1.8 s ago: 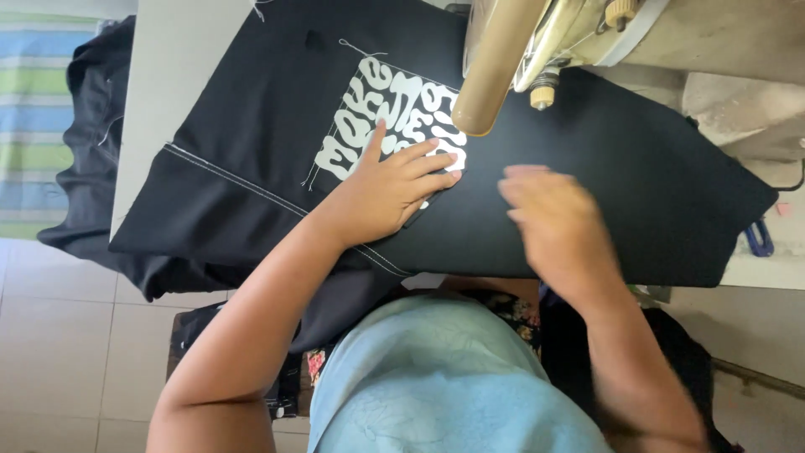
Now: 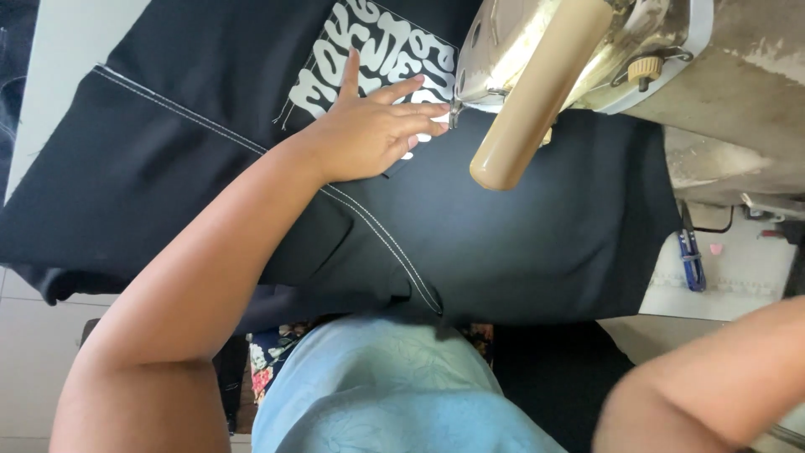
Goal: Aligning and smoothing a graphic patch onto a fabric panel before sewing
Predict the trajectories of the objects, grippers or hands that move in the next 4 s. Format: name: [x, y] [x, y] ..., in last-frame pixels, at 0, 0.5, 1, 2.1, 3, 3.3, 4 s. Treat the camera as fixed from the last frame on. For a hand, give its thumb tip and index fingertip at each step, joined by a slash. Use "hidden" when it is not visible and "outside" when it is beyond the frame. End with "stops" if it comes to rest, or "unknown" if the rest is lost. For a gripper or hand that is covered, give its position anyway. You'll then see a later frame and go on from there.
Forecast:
black fabric panel with white-lettered pocket patch: [377, 170] [377, 175] [399, 152] [437, 124] [434, 131] [430, 127] [427, 128]
left hand: [415, 134]/[443, 132] [418, 134]/[449, 132] [425, 137]/[459, 109] [345, 50]/[382, 36] [347, 98]/[343, 60] [454, 170]/[438, 139] [434, 160]/[435, 140]

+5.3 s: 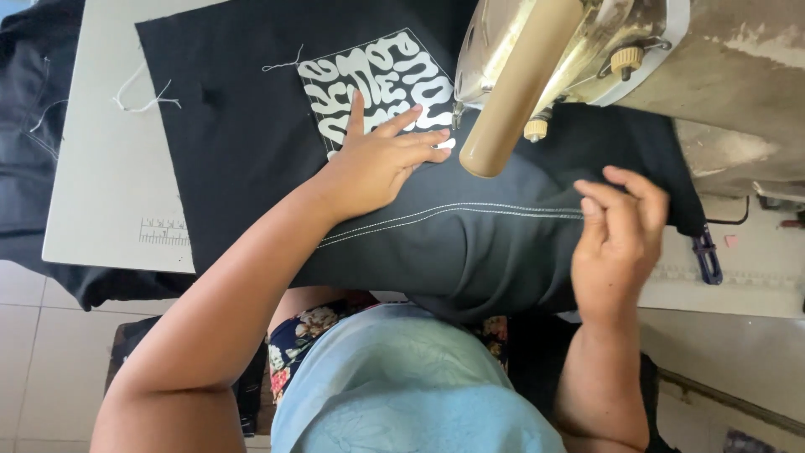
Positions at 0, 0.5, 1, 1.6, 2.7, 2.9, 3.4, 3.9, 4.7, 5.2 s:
black fabric panel with white-lettered pocket patch: [409, 157] [416, 152] [419, 150] [411, 145] [478, 192] [481, 199] [486, 202] [483, 193] [468, 181] [463, 176]
left hand: [418, 157]/[447, 156] [415, 133]/[447, 139] [413, 126]/[448, 133] [424, 148]/[452, 124] [395, 133]/[399, 90] [348, 122]/[375, 64] [437, 171]/[434, 146] [446, 212]/[468, 179] [438, 191]/[463, 173] [359, 149]/[362, 102]

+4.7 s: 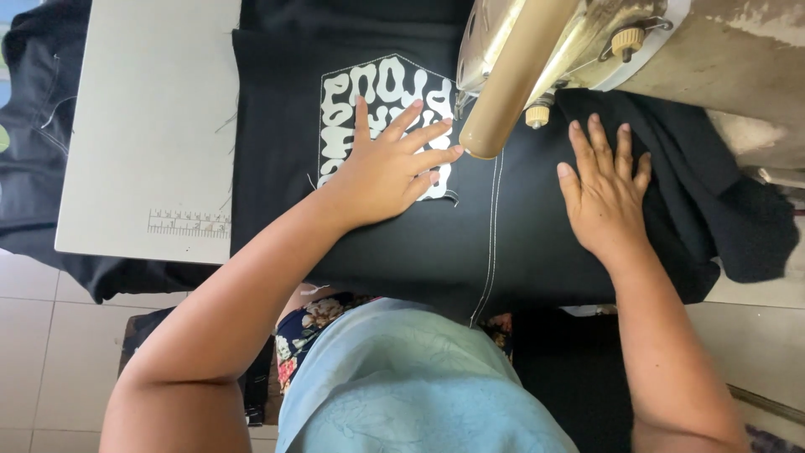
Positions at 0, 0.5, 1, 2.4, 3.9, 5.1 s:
left hand: [435, 174]/[460, 155] [354, 132]/[357, 84] [366, 122]/[383, 75] [422, 158]/[438, 130] [415, 159]/[439, 164] [416, 182]/[435, 179]
right hand: [563, 168]/[575, 129] [434, 210]/[447, 170] [436, 203]/[449, 164] [439, 168]/[454, 197] [447, 176]/[459, 173] [478, 205]/[453, 184]

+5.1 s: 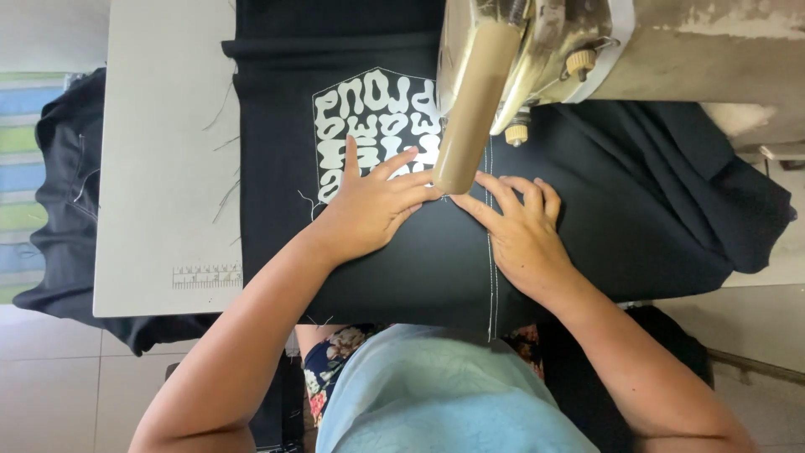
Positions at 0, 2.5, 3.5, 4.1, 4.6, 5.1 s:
black fabric panel with white-lettered pocket patch: [459, 170] [452, 142] [370, 160] [373, 158] [378, 164] [396, 186]
left hand: [421, 203]/[440, 197] [372, 111]/[375, 73] [447, 194]/[444, 161] [446, 190]/[443, 162] [446, 189]/[456, 147] [398, 77]/[400, 39]
right hand: [487, 217]/[458, 199] [580, 201]/[604, 179] unknown

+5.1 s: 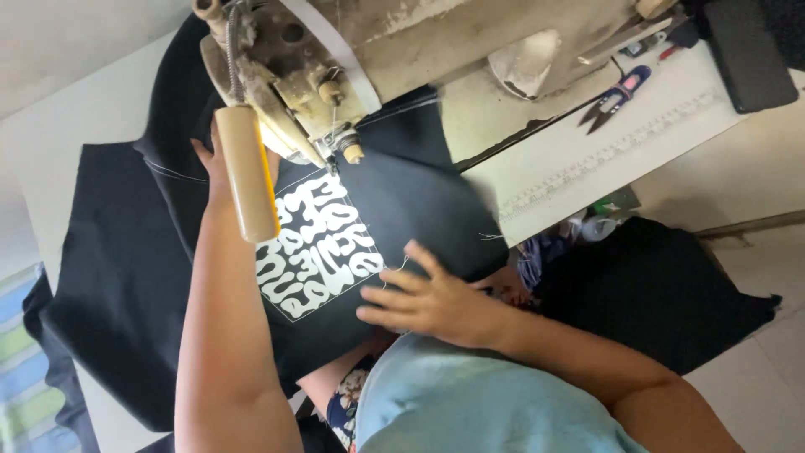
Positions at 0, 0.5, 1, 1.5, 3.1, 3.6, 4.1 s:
black fabric panel with white-lettered pocket patch: [296, 239] [303, 261] [309, 239] [300, 236] [268, 237] [268, 241] [263, 245]
left hand: [268, 145]/[256, 114] [333, 241]/[328, 203] [331, 226]/[336, 201] [321, 229]/[337, 205] [320, 222]/[327, 194] [312, 231]/[324, 196] [343, 250]/[322, 219]
right hand: [395, 303]/[372, 294] [419, 219]/[404, 182] [598, 88]/[587, 54] [494, 182]/[513, 138] unknown

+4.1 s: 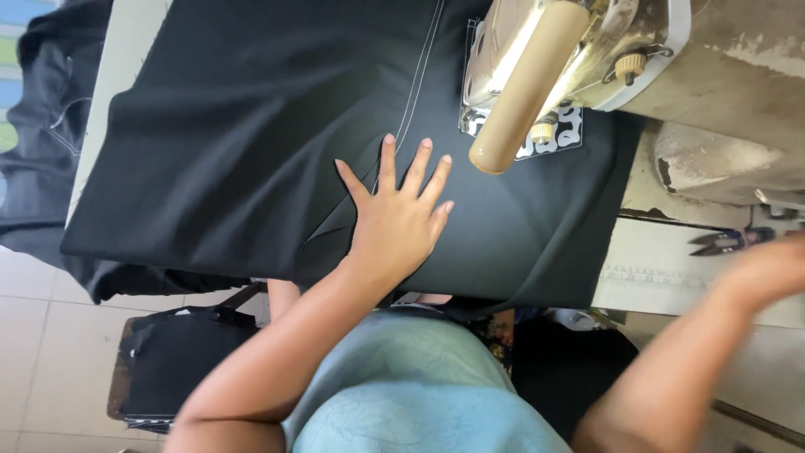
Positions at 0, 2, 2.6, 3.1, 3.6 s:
black fabric panel with white-lettered pocket patch: [377, 145] [441, 146] [426, 134] [432, 136] [466, 141]
left hand: [450, 204]/[448, 160] [464, 182]/[482, 147] [467, 196]/[478, 165] [429, 188]/[448, 166] [463, 232]/[480, 192]
right hand: outside/[802, 193] outside/[758, 151] unknown

